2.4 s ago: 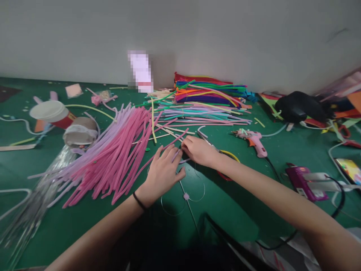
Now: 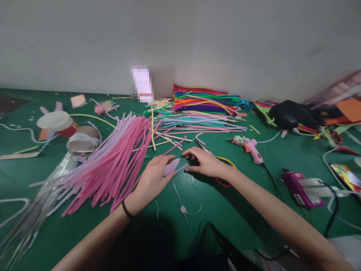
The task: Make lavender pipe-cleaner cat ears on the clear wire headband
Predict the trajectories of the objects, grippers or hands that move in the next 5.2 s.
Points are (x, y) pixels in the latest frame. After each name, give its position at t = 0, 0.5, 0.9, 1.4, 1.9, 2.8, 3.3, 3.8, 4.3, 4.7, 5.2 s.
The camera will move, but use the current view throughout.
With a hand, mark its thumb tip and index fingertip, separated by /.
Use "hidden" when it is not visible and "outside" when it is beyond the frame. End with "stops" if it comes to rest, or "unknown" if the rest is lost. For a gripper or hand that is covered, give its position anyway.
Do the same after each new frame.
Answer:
clear wire frame with lavender pipe-cleaner weaving: (171, 173) (165, 175) (161, 179) (160, 182) (162, 180) (163, 184) (165, 184) (164, 179) (164, 180) (164, 182) (165, 187)
left hand: (175, 170)/(176, 158) (172, 176)/(169, 171) (170, 177)/(167, 171) (168, 172)/(165, 179) (169, 170)/(174, 173) (173, 181)/(174, 179) (174, 181)/(176, 179) (170, 175)/(171, 168) (172, 178)/(173, 170) (172, 180)/(177, 171) (175, 182)/(175, 185)
right hand: (186, 169)/(183, 158) (178, 160)/(177, 160) (175, 157)/(171, 168) (173, 173)/(169, 166) (169, 183)/(173, 162) (177, 170)/(178, 153) (176, 181)/(174, 176) (178, 171)/(172, 167) (172, 173)/(172, 168) (173, 167)/(173, 165) (174, 167)/(172, 166)

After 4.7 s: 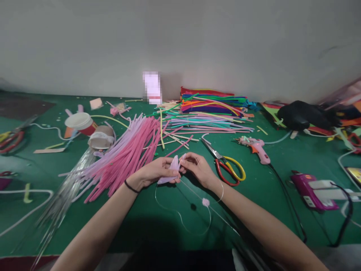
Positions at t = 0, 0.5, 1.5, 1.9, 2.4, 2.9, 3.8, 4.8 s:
left hand: (180, 175)/(184, 167) (183, 177)/(182, 181) (185, 169)/(184, 174) (185, 169)/(184, 174) (186, 170)/(184, 173) (184, 165)/(180, 170) (185, 167)/(182, 171) (184, 167)/(183, 168)

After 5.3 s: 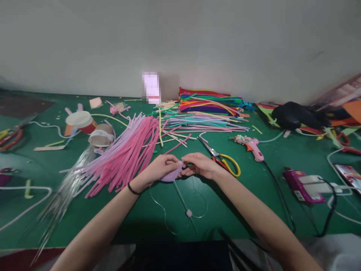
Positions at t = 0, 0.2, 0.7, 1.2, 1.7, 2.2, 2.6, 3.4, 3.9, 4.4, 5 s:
clear wire frame with lavender pipe-cleaner weaving: (173, 176) (173, 177) (172, 177) (171, 178) (172, 174) (168, 145) (174, 144) (177, 156) (174, 163) (174, 164) (176, 165)
left hand: (184, 165)/(183, 166) (183, 166)/(182, 166) (182, 166)/(181, 167) (181, 167)/(181, 168) (180, 163)/(179, 163) (159, 145)/(155, 140) (161, 141)/(161, 144) (169, 149)/(169, 151) (175, 161)/(171, 158) (177, 162)/(172, 160) (175, 154)/(177, 157)
right hand: (180, 160)/(182, 164) (181, 160)/(182, 165) (179, 160)/(180, 167) (179, 163)/(180, 167) (184, 154)/(181, 161) (188, 151)/(181, 149) (193, 146)/(184, 152) (188, 150)/(184, 156) (181, 157)/(179, 163) (182, 158)/(177, 167) (180, 173)/(176, 157)

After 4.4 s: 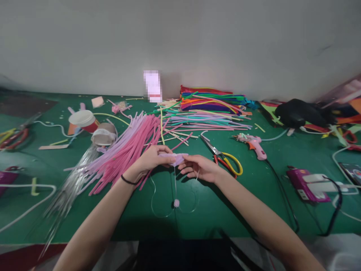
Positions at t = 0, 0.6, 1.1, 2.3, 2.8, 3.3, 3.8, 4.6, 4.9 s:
left hand: (178, 161)/(174, 158) (177, 153)/(179, 156) (180, 162)/(180, 157) (181, 164)/(180, 163) (174, 144)/(179, 156) (167, 143)/(173, 150) (177, 159)/(177, 156) (173, 149)/(174, 154) (169, 146)/(173, 155)
right hand: (183, 157)/(179, 165) (182, 171)/(178, 156) (184, 171)/(181, 159) (186, 161)/(182, 158) (183, 166)/(181, 160) (196, 144)/(187, 147) (186, 156)/(184, 161) (190, 150)/(187, 160) (187, 153)/(189, 160)

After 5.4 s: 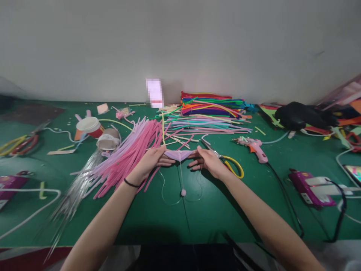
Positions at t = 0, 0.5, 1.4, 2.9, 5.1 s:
left hand: (169, 147)/(173, 153) (165, 147)/(166, 146) (189, 175)/(183, 155) (187, 168)/(187, 152) (129, 147)/(130, 144)
right hand: (195, 148)/(191, 155) (198, 150)/(196, 149) (191, 169)/(193, 151) (189, 167)/(186, 152) unknown

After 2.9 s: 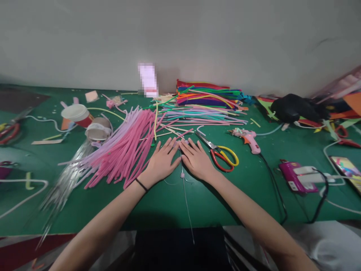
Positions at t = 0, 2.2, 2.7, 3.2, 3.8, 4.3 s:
lavender pipe cleaner: hidden hidden (124, 121) (129, 141) (129, 140) (156, 141)
left hand: (180, 159)/(181, 143) (120, 138)/(121, 134) (121, 129)/(121, 127) (125, 135)/(122, 136) (120, 127)/(119, 129) (152, 146)/(157, 142)

